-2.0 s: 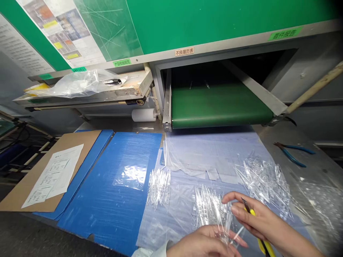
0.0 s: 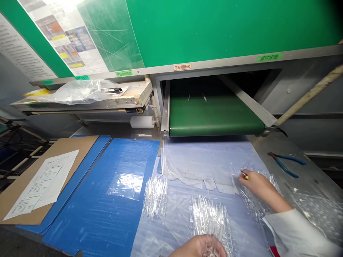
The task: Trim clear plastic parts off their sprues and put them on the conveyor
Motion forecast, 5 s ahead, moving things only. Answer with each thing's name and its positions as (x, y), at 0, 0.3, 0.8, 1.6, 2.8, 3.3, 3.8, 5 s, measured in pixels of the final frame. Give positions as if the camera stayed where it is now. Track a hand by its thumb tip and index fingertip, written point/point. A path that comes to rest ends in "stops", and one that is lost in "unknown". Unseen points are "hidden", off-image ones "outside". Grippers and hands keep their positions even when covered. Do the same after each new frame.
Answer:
yellow and black utility knife: (245, 176) (289, 192) (263, 223) (247, 226) hidden hidden hidden (168, 183)
bunch of clear plastic parts: (211, 249) (203, 239) (220, 220) (208, 219) (197, 214) (196, 216) (195, 214) (145, 221)
clear plastic strip: hidden hidden (244, 207) (230, 232) (212, 218) (211, 218) (210, 213) (160, 190)
left hand: outside (225, 252)/(221, 251) (250, 231)/(247, 231) (227, 220)/(223, 220) (217, 218)/(214, 223) (216, 218)/(213, 227) (215, 218)/(211, 235) (154, 209)/(156, 210)
right hand: (235, 177)/(237, 176) (270, 169)/(269, 169) (239, 190)/(234, 190) (221, 193)/(239, 204) unknown

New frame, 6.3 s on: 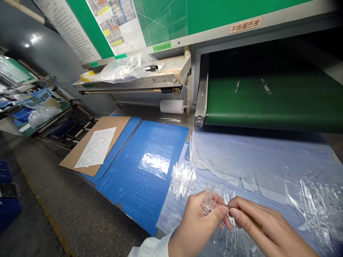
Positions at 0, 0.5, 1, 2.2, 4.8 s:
yellow and black utility knife: (249, 218) (249, 218) (251, 220) (225, 198) hidden
bunch of clear plastic parts: (208, 201) (210, 202) (210, 204) (189, 208) (184, 182)
left hand: (228, 205)/(225, 210) (230, 207)/(226, 213) (230, 207)/(226, 214) (198, 187)/(200, 195) (187, 184)/(188, 187)
right hand: (230, 211)/(234, 231) (228, 210)/(234, 232) (229, 211)/(234, 232) (195, 177)/(205, 188) unknown

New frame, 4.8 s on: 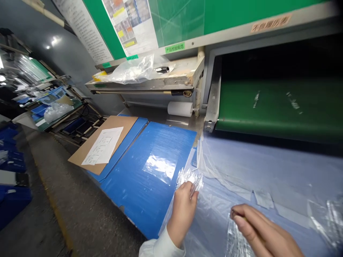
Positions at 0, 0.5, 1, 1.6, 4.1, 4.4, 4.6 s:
yellow and black utility knife: hidden (262, 220) (268, 229) (277, 241) hidden (262, 236) (257, 233)
bunch of clear plastic parts: (190, 191) (228, 219) (227, 225) (226, 231) (214, 222) (190, 196) (193, 192)
clear plastic strip: hidden hidden hidden (253, 233) (232, 224) (197, 187) (198, 183)
left hand: (193, 193)/(194, 197) (253, 235)/(240, 229) unknown

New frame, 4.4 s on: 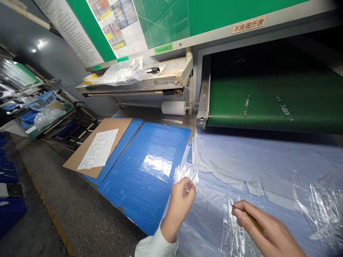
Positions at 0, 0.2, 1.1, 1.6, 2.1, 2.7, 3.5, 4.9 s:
yellow and black utility knife: (252, 220) (248, 218) (258, 220) (263, 221) (252, 212) (259, 229) hidden hidden
bunch of clear plastic parts: (186, 190) (190, 186) (223, 222) (209, 214) (215, 211) (215, 212) (215, 222) (233, 245)
left hand: (194, 187)/(196, 191) (196, 183)/(194, 191) (227, 199)/(235, 209) (213, 189)/(211, 200) (242, 214)/(238, 215) (243, 220)/(237, 220) (240, 233)/(236, 239) (251, 226)/(268, 243)
right hand: (232, 211)/(236, 225) (230, 209)/(234, 226) (230, 188)/(240, 204) (240, 187)/(249, 205) (243, 201)/(244, 222) (239, 223)/(239, 236) unknown

